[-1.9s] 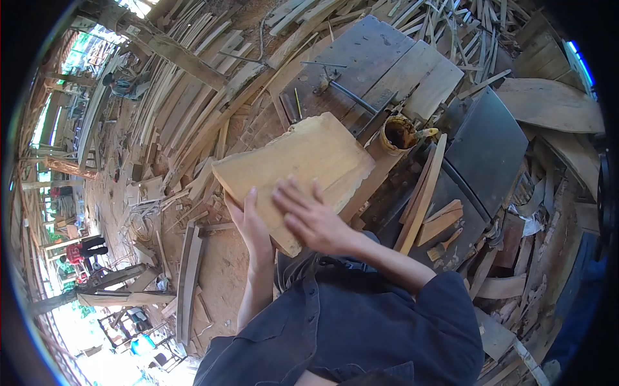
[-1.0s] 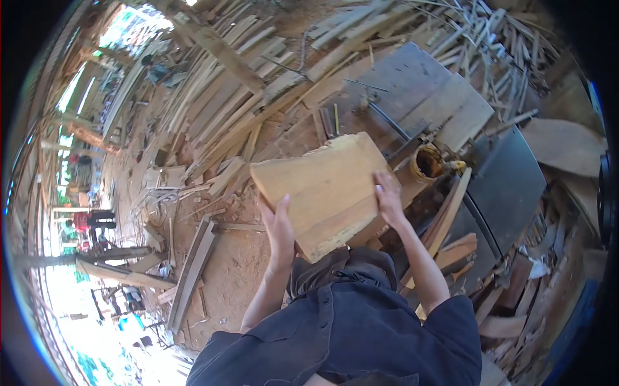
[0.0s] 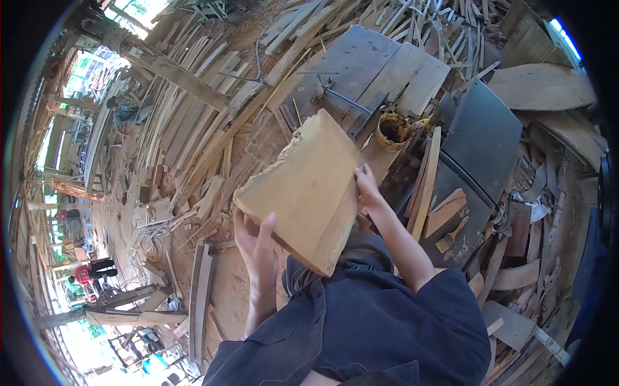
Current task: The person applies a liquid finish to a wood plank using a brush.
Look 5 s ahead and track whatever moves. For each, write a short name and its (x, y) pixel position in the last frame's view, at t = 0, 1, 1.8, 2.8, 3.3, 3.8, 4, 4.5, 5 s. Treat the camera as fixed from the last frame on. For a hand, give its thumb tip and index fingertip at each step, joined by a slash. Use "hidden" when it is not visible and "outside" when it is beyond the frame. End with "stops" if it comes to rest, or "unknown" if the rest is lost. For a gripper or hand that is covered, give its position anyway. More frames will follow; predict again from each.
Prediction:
light wood slab with rough edges: (305, 191) (261, 153) (313, 188) (317, 210) (321, 200) (322, 192) stops
dark folded sandpaper: (361, 174) (320, 90) hidden (321, 178) (355, 167) (362, 162) (327, 193) (353, 162) (371, 140)
left hand: (273, 217)/(252, 195) (203, 204)/(212, 198) (343, 236)/(301, 213) (264, 229)/(274, 216) (269, 216)/(287, 198) (266, 207)/(281, 192) (267, 204)/(287, 189) stops
right hand: (357, 164)/(362, 161) (313, 105)/(314, 79) (294, 122)/(283, 104) (328, 183)/(319, 169) (352, 169)/(354, 155) (362, 162)/(361, 152) (330, 203)/(322, 181) (346, 184)/(338, 166) (377, 147)/(376, 143)

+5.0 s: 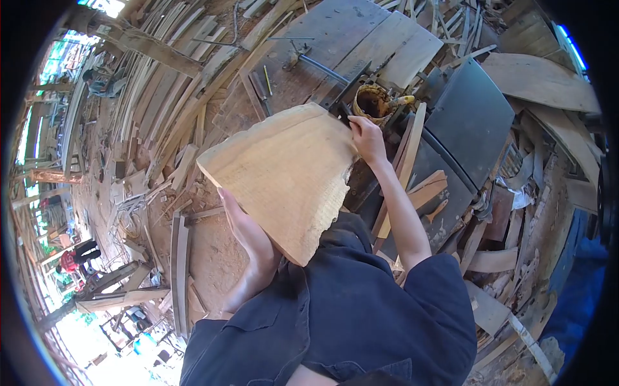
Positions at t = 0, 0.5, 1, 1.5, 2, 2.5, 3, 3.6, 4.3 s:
dark folded sandpaper: (345, 115) (334, 112) (344, 142) (322, 188) (338, 206) (329, 195) (322, 185) (318, 173) hidden
left hand: (221, 194)/(239, 175) (219, 204)/(235, 185) (219, 200)/(238, 181) (217, 197)/(236, 177) (215, 195)/(233, 176) (215, 191)/(234, 172) (212, 183)/(234, 163) (213, 174)/(235, 154) (211, 176)/(234, 158)
right hand: (352, 123)/(351, 118) (343, 114)/(342, 111) (352, 146)/(349, 131) (331, 200)/(328, 179) (337, 228)/(343, 196) (340, 221)/(326, 190) (336, 211)/(325, 182) (321, 183)/(318, 156) (322, 155)/(325, 136)

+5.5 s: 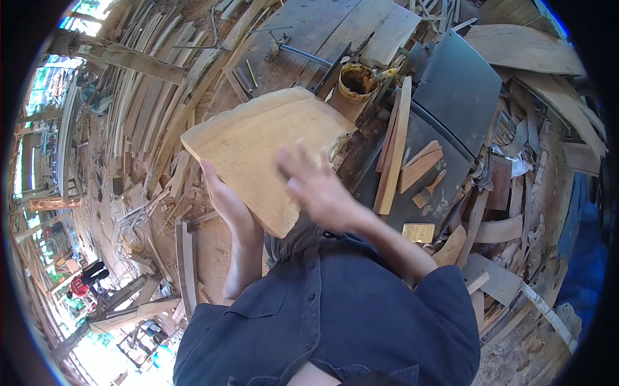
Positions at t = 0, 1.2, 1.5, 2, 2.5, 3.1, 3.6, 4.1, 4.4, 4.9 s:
light wood slab with rough edges: (266, 152) (266, 154) (264, 157) (265, 158) (267, 148) (261, 146) (260, 146) (260, 146) (264, 142) (258, 137)
dark folded sandpaper: (285, 174) hidden hidden hidden hidden hidden (225, 112) (278, 62) (303, 21) (282, 36)
left hand: (204, 165)/(223, 147) (202, 167)/(222, 145) (202, 168)/(222, 148) (206, 168)/(219, 147) (212, 169)/(218, 149) (196, 154)/(208, 138) (196, 149)/(206, 133) (195, 144)/(201, 130) (194, 154)/(203, 139) (194, 154)/(200, 142)
right hand: (293, 186)/(283, 156) (268, 202)/(250, 168) (298, 132)/(296, 114) (262, 138)/(256, 117) (225, 148)/(214, 126) (232, 162)/(215, 135) (237, 121)/(225, 101) (247, 112)/(235, 99) (244, 142)/(233, 118) (306, 42)/(309, 47)

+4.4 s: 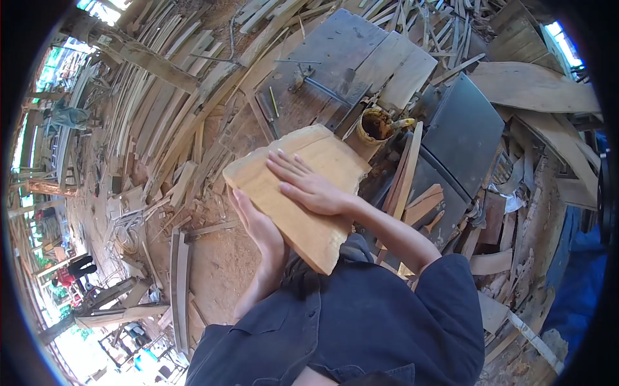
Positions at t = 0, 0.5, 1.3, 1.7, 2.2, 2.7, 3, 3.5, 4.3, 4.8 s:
dark folded sandpaper: (348, 77) (326, 88) (293, 106) (277, 133) (254, 175) (249, 185) hidden hidden hidden hidden
left hand: (234, 194)/(239, 177) (233, 193)/(235, 178) (232, 187)/(234, 169) (227, 185)/(235, 166) (231, 186)/(241, 165) (232, 178)/(233, 156) (235, 176)/(234, 154) (229, 175)/(235, 154) (234, 178)/(246, 155) (235, 178)/(256, 155)
right hand: (282, 188)/(270, 160) (335, 84)/(336, 89) (298, 107)/(286, 87) (238, 150)/(227, 137) (243, 149)/(231, 140) (232, 158)/(215, 148) (226, 170)/(201, 162) (230, 152)/(221, 136) (234, 153)/(227, 131) (237, 128)/(242, 121)

